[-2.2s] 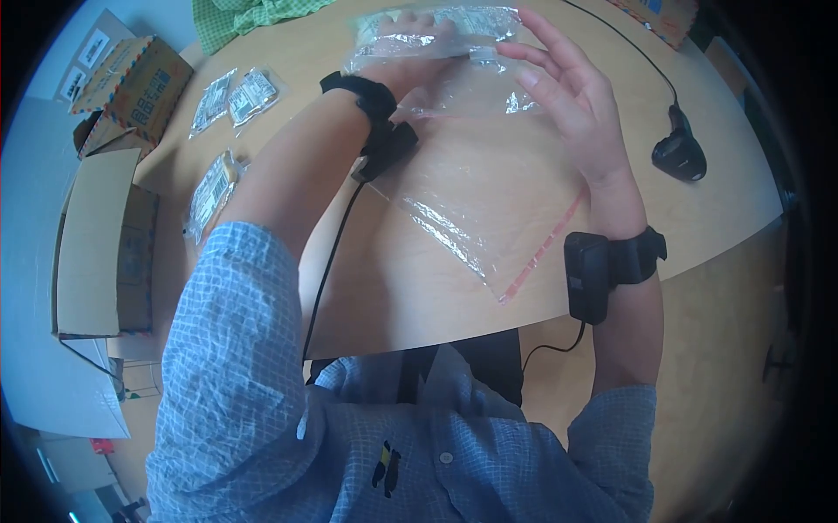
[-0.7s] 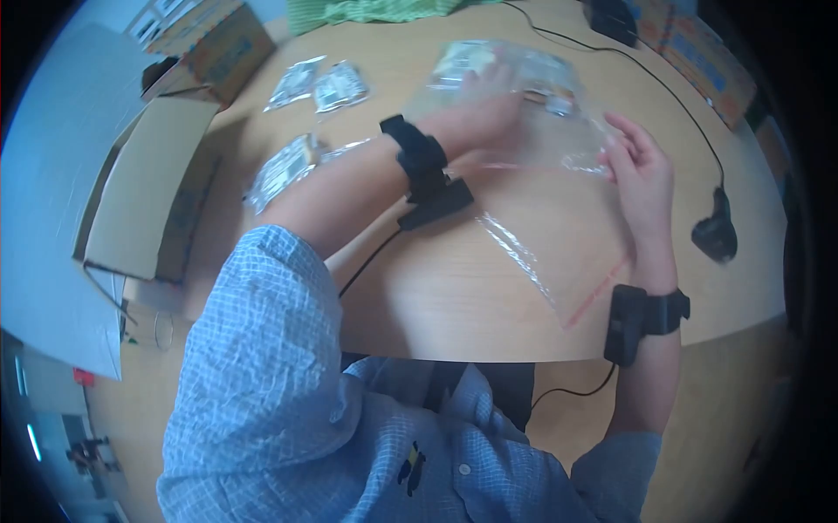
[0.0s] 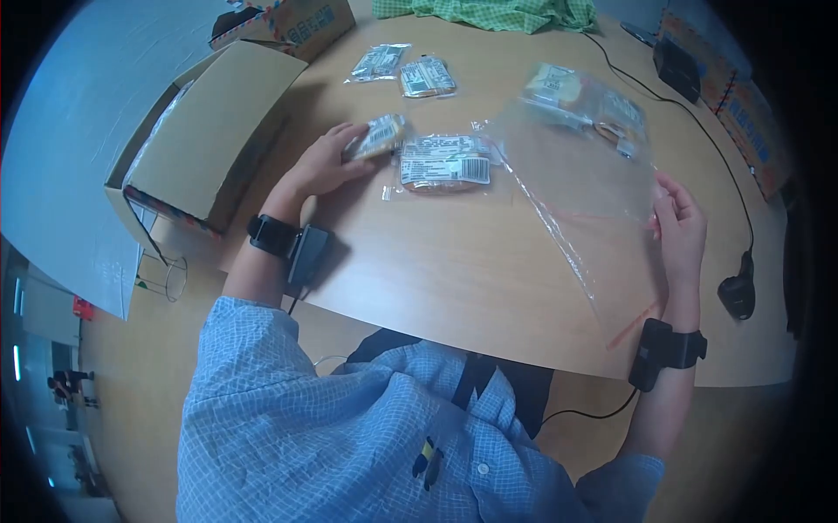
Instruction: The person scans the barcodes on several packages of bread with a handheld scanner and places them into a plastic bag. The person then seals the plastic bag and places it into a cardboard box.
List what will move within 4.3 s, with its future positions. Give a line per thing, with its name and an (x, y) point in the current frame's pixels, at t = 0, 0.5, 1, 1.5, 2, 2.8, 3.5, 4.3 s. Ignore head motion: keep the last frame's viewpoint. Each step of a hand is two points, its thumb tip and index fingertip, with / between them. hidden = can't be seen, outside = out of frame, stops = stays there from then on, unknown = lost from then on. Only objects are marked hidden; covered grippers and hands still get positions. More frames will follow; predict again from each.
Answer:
clear plastic bag with red strip: (583, 146) (578, 142) (587, 135) (600, 137) (613, 147) (620, 144) (633, 151) (632, 146)
packaged white toast slice: (376, 137) (397, 125) (553, 242) (617, 171) (618, 142) (625, 120) hidden hidden
left hand: (371, 170)/(367, 126) (383, 144)/(386, 121) (534, 196)/(539, 198) (601, 147)/(604, 155) (605, 122)/(607, 126) (606, 117)/(601, 102) (647, 144)/(644, 123) (623, 129)/(631, 108)
right hand: (656, 189)/(653, 173) (658, 191)/(654, 176) (656, 187)/(653, 176) (668, 186)/(658, 182) (653, 189)/(644, 182) (684, 183)/(675, 175) (704, 184)/(695, 173) (705, 185)/(696, 173)

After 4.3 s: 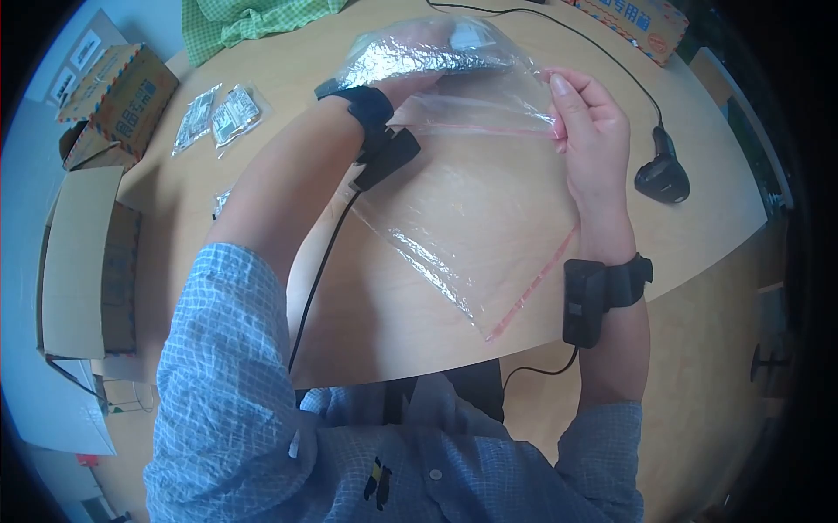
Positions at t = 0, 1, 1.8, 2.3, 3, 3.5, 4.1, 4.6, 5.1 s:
clear plastic bag with red strip: (452, 78) (426, 80) (433, 77) (433, 76) (425, 78) (433, 76) (430, 78) (429, 98) (389, 112)
packaged white toast slice: hidden hidden hidden hidden hidden hidden hidden (380, 50) (329, 67)
left hand: (447, 64)/(448, 37) (381, 60)/(392, 42) (380, 55)/(391, 35) (389, 43)/(392, 36) (401, 76)/(400, 39) (405, 55)/(413, 47) (394, 58)/(397, 50) (379, 136)/(389, 88) (302, 152)/(305, 147)
right hand: (554, 78)/(537, 70) (518, 93)/(502, 88) (523, 88)/(512, 84) (529, 87)/(517, 81) (523, 91)/(509, 86) (528, 88)/(513, 81) (528, 88)/(513, 82) (527, 99)/(516, 101) (548, 86)/(546, 111)

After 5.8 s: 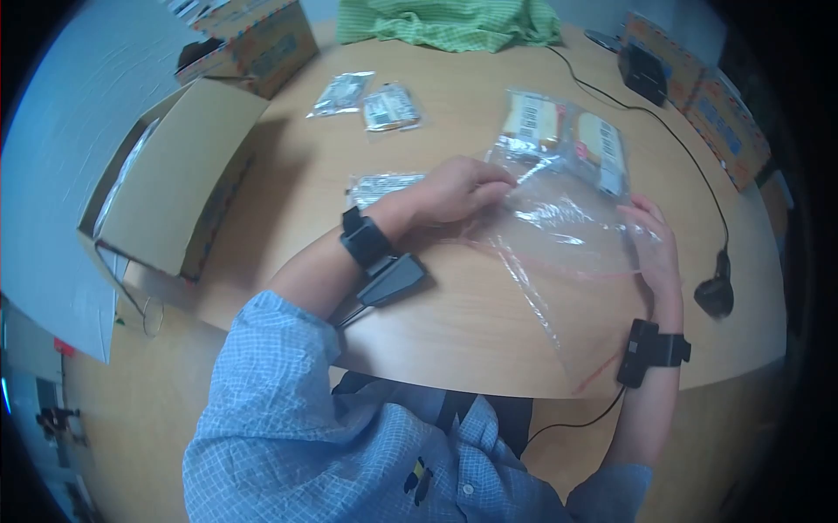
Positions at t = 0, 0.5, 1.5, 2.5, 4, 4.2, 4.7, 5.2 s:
clear plastic bag with red strip: (563, 190) (574, 207) (603, 183) (600, 190) (142, 134) (147, 128) (118, 164) (118, 164)
clear plastic bag with red strip: (576, 294) (576, 294) (576, 294) (576, 294) (576, 294) (576, 294) (576, 294) (571, 228)
packaged white toast slice: (530, 124) (558, 145) hidden hidden hidden hidden hidden hidden
packaged white toast slice: (386, 191) (386, 191) (386, 191) (386, 191) (386, 191) (386, 191) (386, 191) (420, 206)
packaged white toast slice: (598, 150) (618, 174) hidden hidden hidden hidden hidden hidden
left hand: (505, 191)/(509, 186) (492, 203)/(526, 160) (495, 155)/(498, 158) (594, 184)/(583, 155) (137, 174)/(125, 149) (136, 174)/(127, 144) (117, 119)/(114, 99) (391, 228)/(392, 184)
right hand: (628, 227)/(623, 205) (645, 215)/(636, 224) (654, 200)/(639, 218) (656, 209)/(649, 229) (653, 209)/(646, 222) (647, 210)/(642, 225) (622, 233)/(624, 217) (581, 271)/(589, 228)

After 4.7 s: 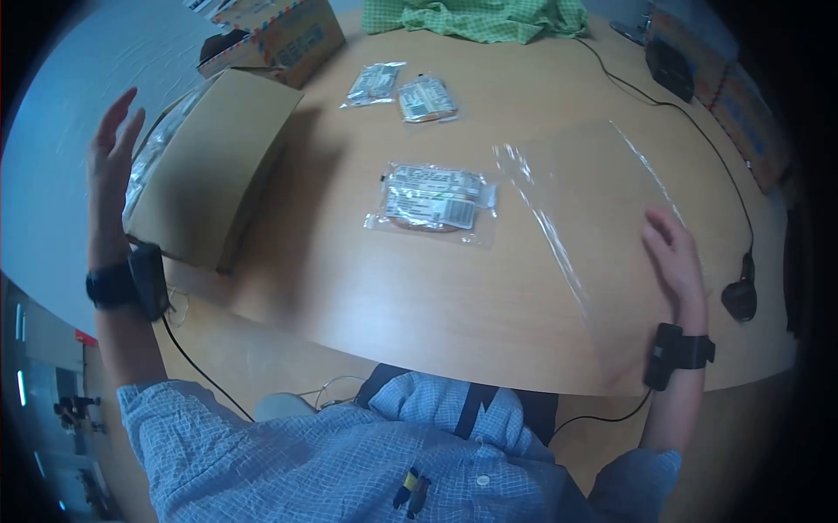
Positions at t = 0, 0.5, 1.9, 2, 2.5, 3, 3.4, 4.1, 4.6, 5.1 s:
clear plastic bag with red strip: (602, 235) (595, 224) (551, 145) (548, 144) (544, 160) (516, 166) (516, 164) (517, 162) (492, 163) (509, 171)
packaged white toast slice: (432, 200) (447, 197) (395, 141) (411, 152) (463, 204) (372, 134) (386, 141) (458, 262) (489, 277) (486, 184)
left hand: (145, 115)/(140, 96) (418, 219)/(420, 175) (350, 155)/(380, 150) (362, 155)/(394, 153) (411, 199)/(432, 199) (338, 148)/(363, 140) (350, 154)/(374, 149) (425, 246)/(444, 240) (455, 236)/(472, 250) (455, 211)/(461, 178)
right hand: (646, 231)/(649, 215) (604, 267)/(613, 225) (528, 204)/(532, 188) (524, 194)/(528, 183) (473, 181)/(471, 188) (499, 223)/(500, 188) (529, 235)/(537, 224) (552, 200)/(555, 198) (539, 202)/(546, 201) (524, 217)/(529, 215)

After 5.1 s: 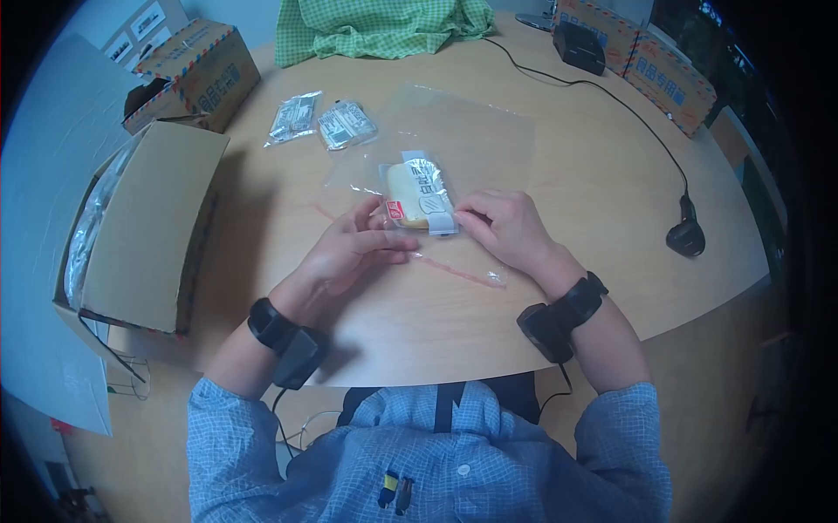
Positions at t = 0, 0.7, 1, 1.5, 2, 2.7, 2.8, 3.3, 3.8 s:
clear plastic bag with red strip: (439, 177) (454, 170) (453, 171) (474, 175) (473, 177) (457, 178) (459, 175) (486, 172) (508, 181)
packaged white toast slice: (419, 194) (516, 147) stops
packaged white toast slice: (346, 126) (346, 126) (346, 126) (349, 120) (335, 148) (418, 199) (424, 191) (455, 144) (480, 152)
left hand: (396, 224)/(394, 192) (417, 232)/(419, 203) (459, 273)/(474, 221) (356, 148)/(344, 119) (275, 157)/(300, 148) (390, 222)/(410, 221) (401, 213)/(417, 215) (440, 155)/(449, 147) (457, 156)/(471, 179)
right hand: (460, 216)/(464, 213) (465, 215)/(467, 212) (476, 205)/(476, 202) (477, 217)/(477, 211) (482, 196)/(481, 193) (478, 196)/(475, 192) (478, 198)/(475, 197) (479, 225)/(475, 222) (481, 234)/(478, 232)

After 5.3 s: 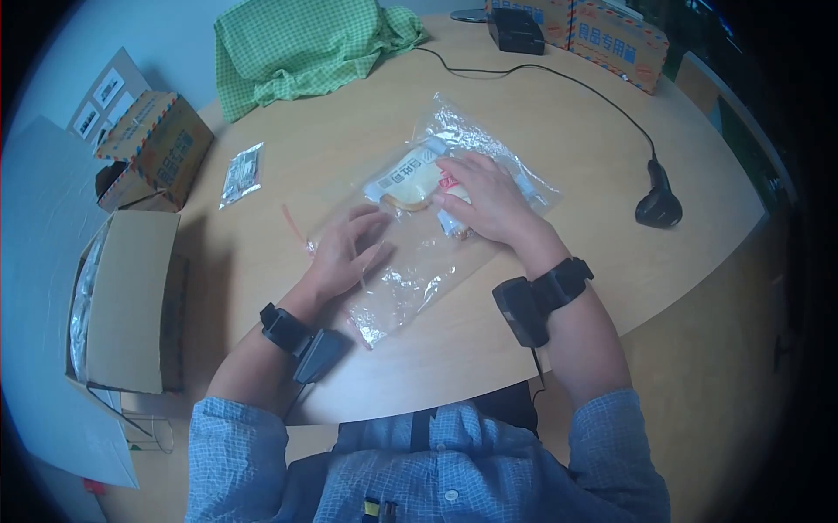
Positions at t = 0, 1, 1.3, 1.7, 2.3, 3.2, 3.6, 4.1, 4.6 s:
clear plastic bag with red strip: (419, 229) (384, 252) (391, 238) (383, 210) (359, 219) (389, 213) (390, 223) (388, 232) (383, 227)
packaged white toast slice: (504, 194) (442, 150) stops
packaged white toast slice: (409, 178) (379, 177) (367, 164) stops
packaged white toast slice: (242, 174) (242, 174) (242, 174) (242, 174) (242, 174) (244, 181) (231, 221) (371, 295) (373, 201)
left hand: (384, 242)/(380, 215) (383, 249)/(380, 218) (413, 292)/(415, 249) (448, 247)/(436, 196) (227, 203)/(232, 209) (252, 198)/(242, 209) (204, 243)/(207, 247) (335, 311)/(354, 310) (355, 232)/(356, 216)
right hand: (442, 183)/(452, 170) (387, 254)/(389, 215) (374, 370)/(330, 311) (378, 331)/(342, 283) (390, 290)/(368, 250) (393, 274)/(389, 258) (407, 235)/(384, 212) (401, 221)/(362, 196) (386, 255)/(352, 243)

